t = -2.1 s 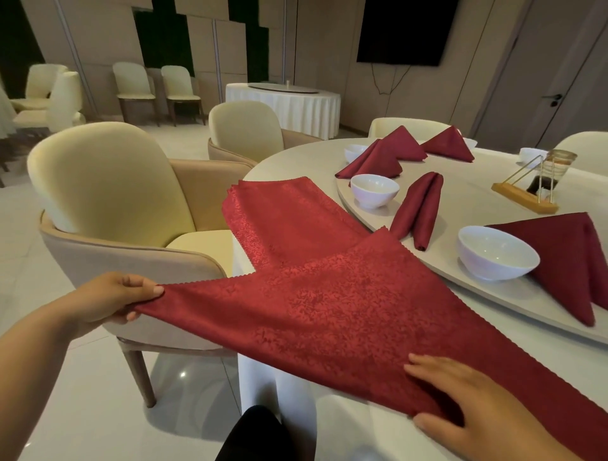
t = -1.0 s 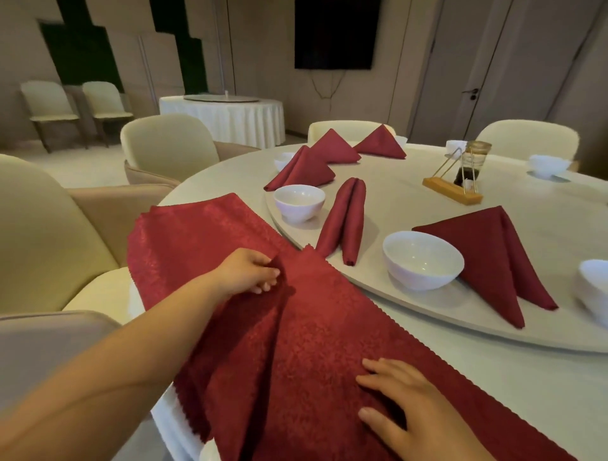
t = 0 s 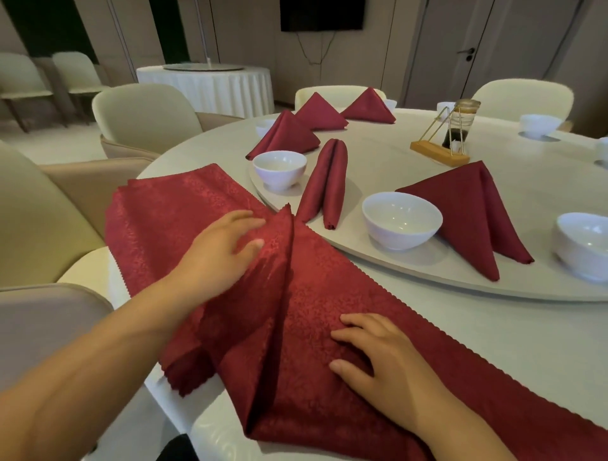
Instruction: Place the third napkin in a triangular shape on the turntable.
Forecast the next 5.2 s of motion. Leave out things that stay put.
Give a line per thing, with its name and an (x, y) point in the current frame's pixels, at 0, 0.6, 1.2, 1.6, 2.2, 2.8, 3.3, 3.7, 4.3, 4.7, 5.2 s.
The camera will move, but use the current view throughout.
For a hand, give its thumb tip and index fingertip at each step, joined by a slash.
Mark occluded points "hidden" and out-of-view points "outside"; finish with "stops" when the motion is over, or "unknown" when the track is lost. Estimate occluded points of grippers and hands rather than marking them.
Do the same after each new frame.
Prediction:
red cloth napkin: (304, 328) (283, 323) (272, 308) (278, 305) (268, 311) (290, 331) (308, 343) (311, 344) (293, 353) (293, 320) (288, 296)
left hand: (270, 236)/(267, 214) (254, 370)/(245, 340) (240, 361)/(221, 274) (210, 299)/(194, 256) outside/(272, 396) (254, 416)/(268, 398) (254, 416)/(267, 397) (254, 414)/(267, 396) (256, 327)/(274, 317) (254, 312)/(279, 310) (261, 314)/(274, 298)
right hand: (339, 374)/(317, 317) (298, 350)/(296, 339) (268, 357)/(260, 309) (271, 357)/(261, 308) (267, 360)/(260, 303) (286, 404)/(290, 409) (545, 430)/(545, 391) outside/(554, 460) outside/(588, 355) (325, 217)/(317, 218) (299, 210)/(299, 210)

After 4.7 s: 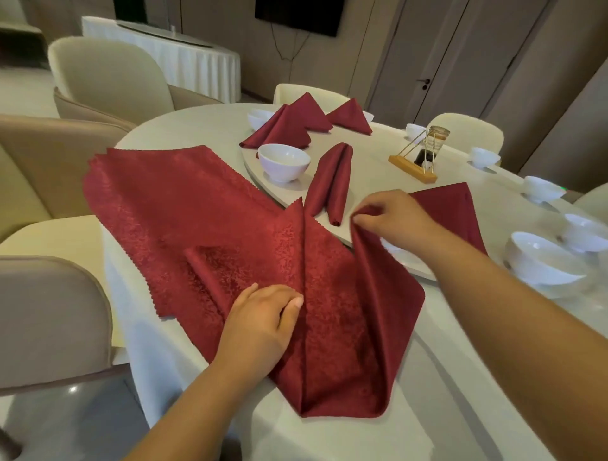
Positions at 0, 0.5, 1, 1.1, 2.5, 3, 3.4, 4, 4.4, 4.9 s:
red cloth napkin: (323, 304) (309, 284) (299, 279) (297, 279) (307, 289) (308, 295) (311, 296) (309, 292) (309, 287) (332, 274)
left hand: (300, 295)/(306, 296) (314, 295)/(307, 284) (320, 335)/(312, 320) (319, 336)/(311, 322) (365, 391)/(324, 365) (297, 399)/(313, 344) (274, 383)/(300, 345) (273, 388)/(304, 348) (283, 362)/(308, 345) (339, 246)/(309, 269)
right hand: (354, 215)/(344, 215) (311, 206)/(309, 206) (309, 206)/(312, 179) (317, 216)/(314, 194) (363, 296)/(358, 270) (372, 304)/(373, 278) (323, 392)/(301, 366) (319, 383)/(297, 356) (334, 358)/(313, 345) (369, 262)/(359, 268)

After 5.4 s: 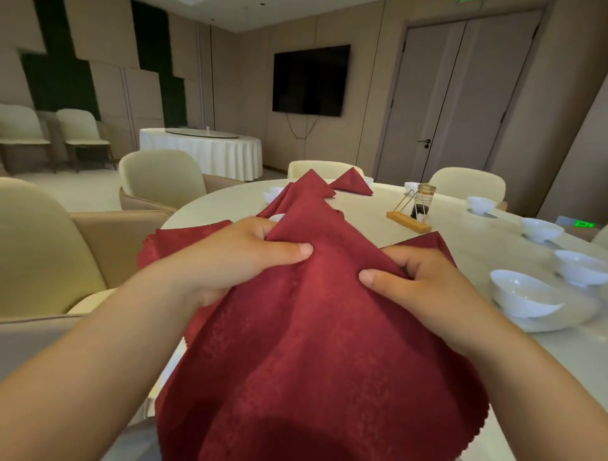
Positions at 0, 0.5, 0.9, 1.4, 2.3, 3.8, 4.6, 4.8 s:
red cloth napkin: (318, 342) (321, 369) (322, 358) (318, 364) (329, 363) (338, 402) (344, 402) (338, 397)
left hand: (315, 252)/(322, 265) (314, 315)/(317, 316) (315, 297)/(311, 299) (243, 345)/(257, 333) (236, 348)/(241, 342) (339, 392)/(315, 374) (336, 377)/(315, 371) (327, 387)/(314, 373)
right hand: (351, 271)/(355, 287) (339, 322)/(353, 331) (336, 311)/(344, 313) (405, 355)/(400, 349) (419, 354)/(413, 352) (345, 377)/(335, 362) (358, 359)/(339, 325) (342, 367)/(318, 329)

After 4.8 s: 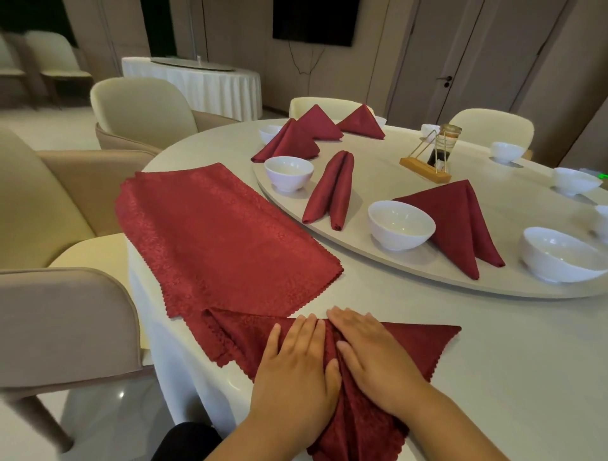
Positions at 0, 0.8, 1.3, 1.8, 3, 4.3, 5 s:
red cloth napkin: (340, 371) (336, 371) (342, 390) (338, 216) (322, 330) (337, 326) (375, 328)
left hand: (328, 358)/(314, 339) (215, 303)/(218, 290) (304, 346)/(310, 329) (296, 216)/(302, 208) (311, 342)/(315, 335) (302, 271)/(303, 268) (472, 391)/(462, 382)
right hand: (348, 343)/(319, 293) (354, 314)/(347, 291) (366, 352)/(366, 350) (402, 235)/(401, 231) (325, 334)/(321, 305) (349, 334)/(332, 299) (453, 341)/(449, 339)

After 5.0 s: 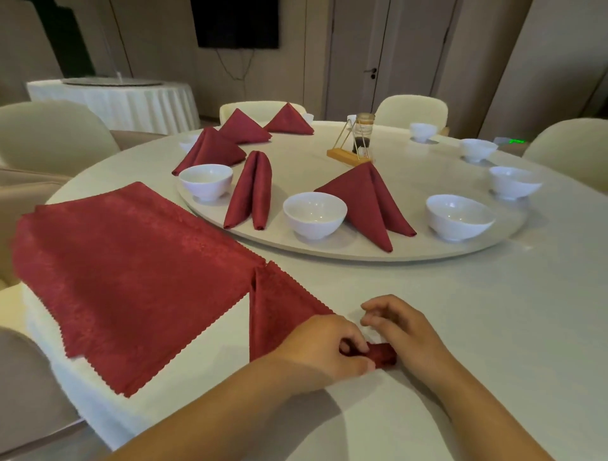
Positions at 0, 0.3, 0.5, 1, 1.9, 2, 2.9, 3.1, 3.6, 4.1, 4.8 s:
red cloth napkin: (290, 318) (288, 313) (305, 331) (298, 335) (290, 334) (289, 333) (294, 306) (335, 293) (383, 272) stops
left hand: (379, 356)/(373, 350) (349, 340)/(363, 337) (342, 357)/(352, 296) (291, 282)/(295, 266) (268, 284)/(290, 270) (269, 286)/(291, 271) (278, 264)/(289, 279) (309, 289)/(308, 269) (365, 275)/(366, 256) (344, 253)/(342, 235) (323, 247)/(324, 250)
right hand: (363, 314)/(357, 313) (361, 327)/(353, 325) (362, 340)/(348, 330) (368, 343)/(338, 311) (288, 333)/(320, 306) (296, 353)/(331, 298) (315, 308)/(302, 309) (351, 275)/(339, 278) (393, 263)/(401, 247) (391, 262)/(396, 243) (392, 262)/(398, 250)

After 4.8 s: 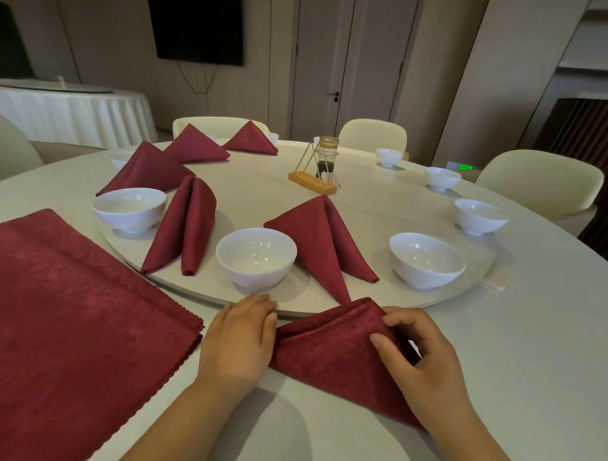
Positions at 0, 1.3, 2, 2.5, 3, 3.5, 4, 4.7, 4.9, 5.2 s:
red cloth napkin: (347, 356) (343, 358) (343, 359) (342, 357) (338, 356) (380, 260) (325, 235) (327, 239) (322, 237) (320, 235)
round white turntable: (306, 202) (303, 206) (303, 208) (303, 209) (298, 209) (288, 205) stops
left hand: (276, 309)/(280, 305) (260, 312)/(263, 309) (277, 311)/(275, 311) (290, 315)/(294, 316) (273, 318)/(279, 316) (266, 315)/(279, 320) (267, 320)/(280, 318) (272, 322)/(278, 312) stops
right hand: (365, 342)/(373, 326) (373, 348)/(369, 321) (373, 343)/(365, 317) (372, 344)/(364, 315) (357, 332)/(360, 335) (407, 230)/(405, 227) (342, 207)/(343, 203) (334, 255)/(348, 259) (332, 248)/(342, 257) (332, 245)/(339, 250)

